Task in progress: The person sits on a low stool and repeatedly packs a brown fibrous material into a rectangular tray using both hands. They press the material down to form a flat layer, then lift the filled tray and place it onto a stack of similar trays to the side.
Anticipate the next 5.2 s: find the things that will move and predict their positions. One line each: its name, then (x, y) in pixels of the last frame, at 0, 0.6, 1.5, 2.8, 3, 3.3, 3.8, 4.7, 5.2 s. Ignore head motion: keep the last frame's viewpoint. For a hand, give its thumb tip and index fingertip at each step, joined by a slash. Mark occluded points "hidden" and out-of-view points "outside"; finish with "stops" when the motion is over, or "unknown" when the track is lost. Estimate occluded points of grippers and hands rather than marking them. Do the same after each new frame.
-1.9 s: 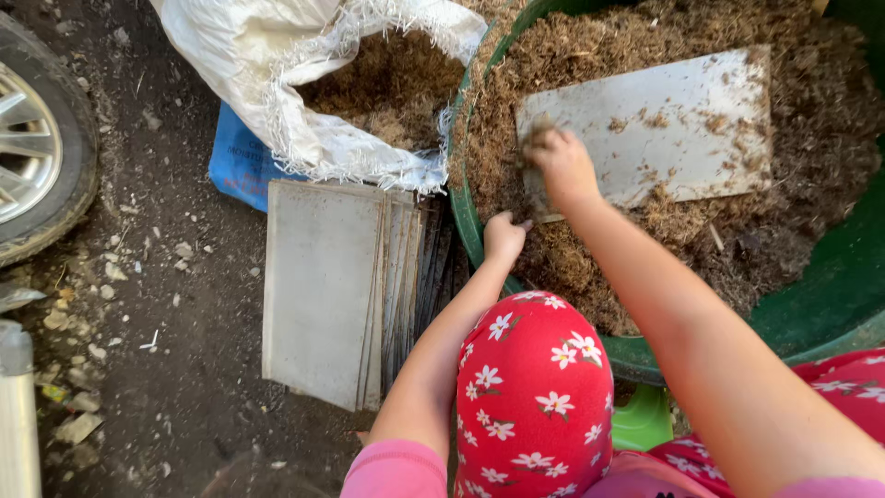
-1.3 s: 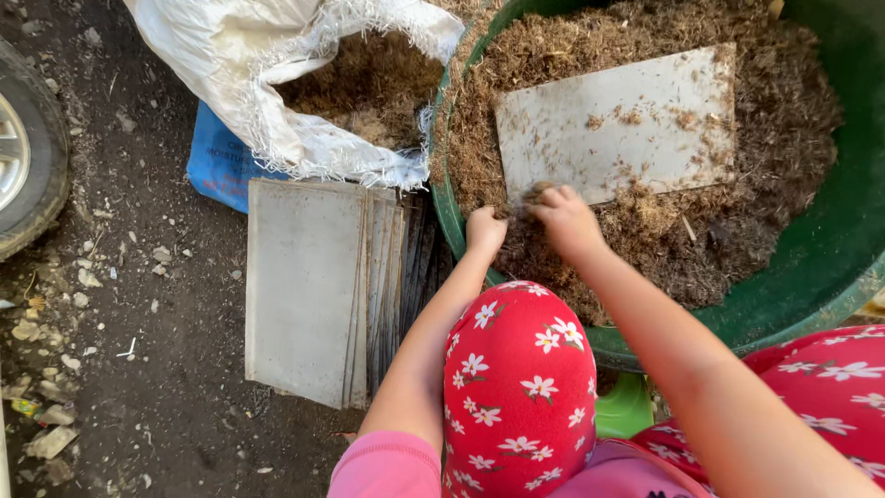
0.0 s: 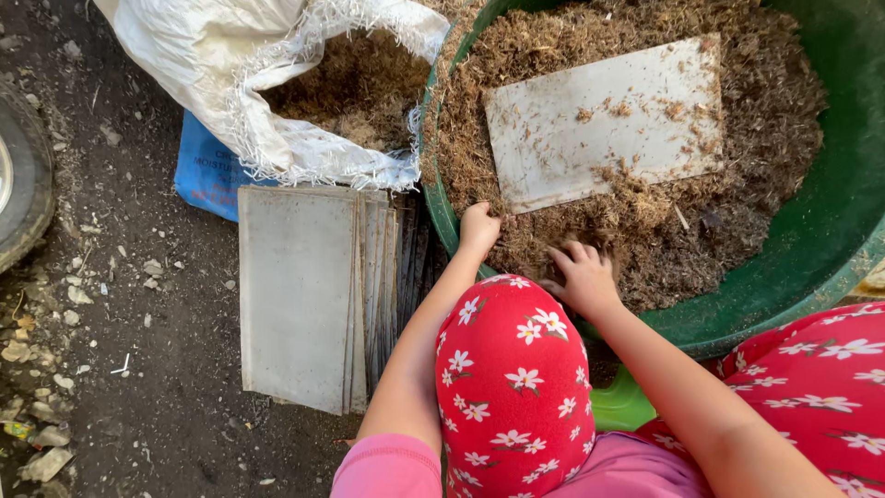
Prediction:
rectangular gray metal tray: (604, 123) (610, 122) (610, 124) (613, 137) (611, 140) (609, 140) (596, 136) (584, 133) (572, 152)
left hand: (501, 215)/(499, 203) (497, 222)/(500, 210) (490, 223)/(489, 212) (502, 232)/(487, 229) (502, 231)/(489, 236) (504, 230)/(491, 238) (496, 224)/(484, 228) (491, 205)/(482, 208) (477, 231)/(458, 240)
right hand: (552, 277)/(552, 247) (534, 216)/(521, 205) (510, 169)/(493, 157) (504, 159)/(475, 139) (563, 119)/(546, 95) (607, 101)/(631, 67) (653, 142)/(665, 115) (509, 212)/(527, 170) (608, 133)/(621, 99)

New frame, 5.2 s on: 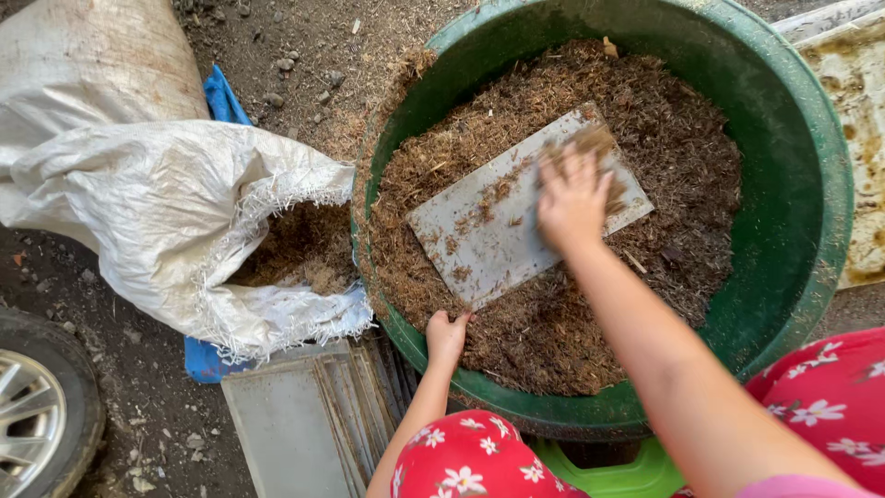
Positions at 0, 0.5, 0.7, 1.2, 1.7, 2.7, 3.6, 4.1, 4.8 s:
rectangular gray metal tray: (530, 208) (522, 211) (521, 211) (520, 204) (517, 193) (516, 180) (513, 193) (520, 205) (524, 220)
left hand: (468, 311)/(453, 326) (467, 313)/(451, 328) (464, 314)/(450, 326) (461, 304)/(456, 306) (434, 222)/(417, 221) (430, 215)/(464, 202) (464, 283)/(460, 273) (463, 292)/(456, 285) (472, 300)/(448, 289)
right hand: (548, 190)/(548, 155) (546, 205)/(560, 171) (514, 192)/(510, 160) (630, 164)/(635, 134) (601, 274)/(624, 238) (535, 352)/(552, 281) (574, 306)/(583, 257) (455, 277)/(460, 234) (550, 175)/(573, 142)

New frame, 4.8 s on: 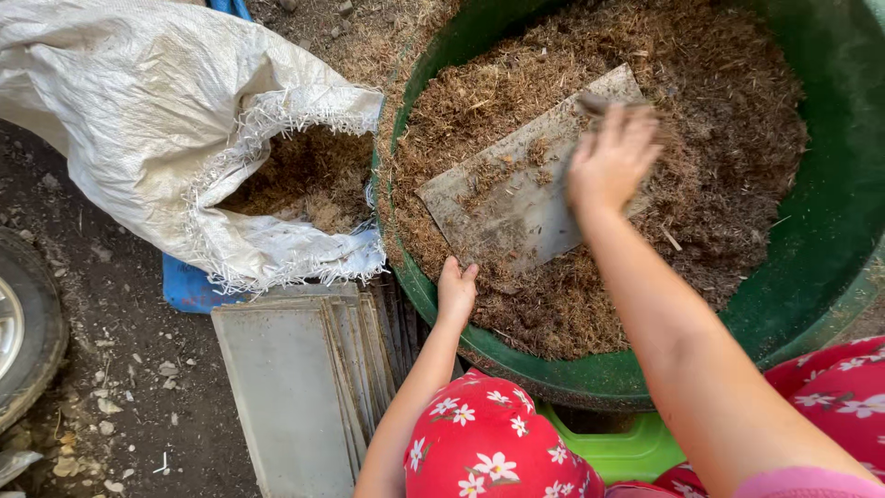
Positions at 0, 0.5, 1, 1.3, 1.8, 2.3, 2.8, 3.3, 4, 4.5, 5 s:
rectangular gray metal tray: (542, 183) (540, 179) (543, 180) (540, 174) (553, 157) (550, 155) (557, 149) (570, 153) (580, 156) (588, 161) (586, 162)
left hand: (476, 259)/(451, 246) (467, 266)/(451, 257) (468, 272)/(445, 261) (466, 265)/(444, 254) (480, 244)/(468, 242) (482, 234)/(467, 227) (492, 257)/(489, 249) (488, 267)/(484, 260) (489, 276)/(489, 269) stops
right hand: (586, 135)/(616, 103) (502, 150)/(494, 106) (499, 151)/(502, 112) (593, 168)/(599, 130) (614, 230)/(629, 228) (547, 326)/(577, 275) (535, 285)/(541, 240) (487, 251)/(476, 221) (468, 221)/(468, 185) (573, 192)/(576, 155) (543, 108)/(541, 69)

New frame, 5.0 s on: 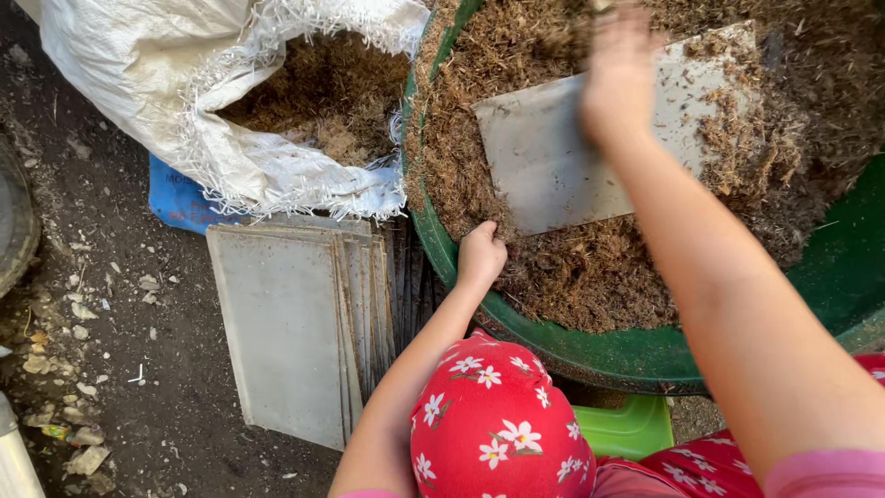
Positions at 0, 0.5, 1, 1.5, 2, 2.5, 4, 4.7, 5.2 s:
rectangular gray metal tray: (625, 130) (613, 133) (600, 144) (602, 129) (617, 117) (621, 113) (637, 131) (624, 130) (618, 127)
left hand: (495, 239)/(494, 232) (488, 234)/(484, 222) (478, 241)/(481, 240) (482, 226)/(488, 222) (504, 206)/(504, 206) (514, 210)/(512, 198) (503, 219)/(503, 214) (500, 210)/(498, 212) (499, 208)/(496, 211)
right hand: (596, 59)/(604, 12) (464, 136)/(463, 95) (753, 93)/(798, 63) (568, 169)/(608, 133) (533, 297)/(540, 249) (545, 213)/(562, 166) (514, 122)/(508, 91) (623, 109)/(665, 81) (707, 154)/(734, 121)

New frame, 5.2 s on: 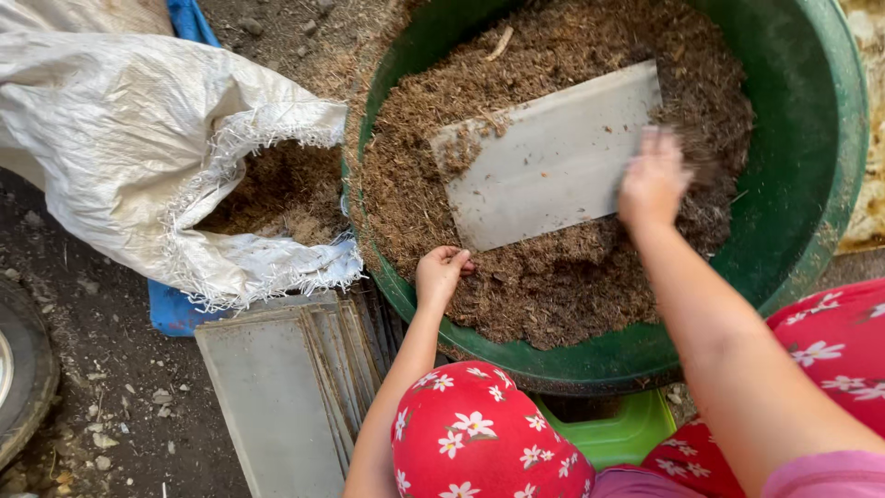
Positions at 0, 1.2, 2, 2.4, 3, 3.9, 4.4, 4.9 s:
rectangular gray metal tray: (550, 156) (544, 170) (543, 171) (550, 166) (536, 174) (554, 191) (549, 192) (551, 143)
left hand: (466, 251)/(466, 254) (477, 253)/(481, 255) (483, 260)/(487, 260) (477, 262)/(479, 265) (468, 262)/(471, 267) (430, 112)/(403, 103) (453, 180)/(417, 184) (444, 95)/(429, 88)
right hand: (631, 161)/(645, 128) (481, 239)/(459, 218) (530, 118)/(534, 90) (433, 200)/(412, 172) (545, 150)/(570, 122) (654, 127)/(640, 87) (592, 174)/(578, 127) (632, 138)/(621, 92)

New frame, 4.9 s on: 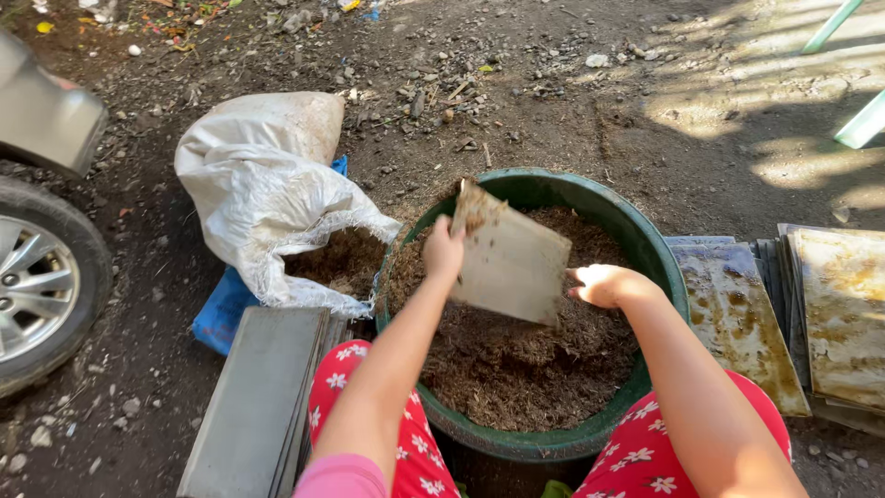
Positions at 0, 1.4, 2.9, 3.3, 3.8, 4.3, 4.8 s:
rectangular gray metal tray: (507, 257) (210, 359) (263, 395) (256, 398) stops
left hand: (461, 233)/(454, 229) (171, 425)/(170, 420) (283, 426)/(236, 422) (338, 431)/(281, 408) (307, 373)/(262, 350) (381, 263)/(362, 221) (397, 291)/(387, 255)
right hand: (569, 292)/(568, 269) (592, 295)/(584, 268) (607, 288)/(603, 251) (597, 299)/(595, 273) (658, 244)/(664, 217) (769, 428)/(773, 418) (737, 403)/(747, 402)

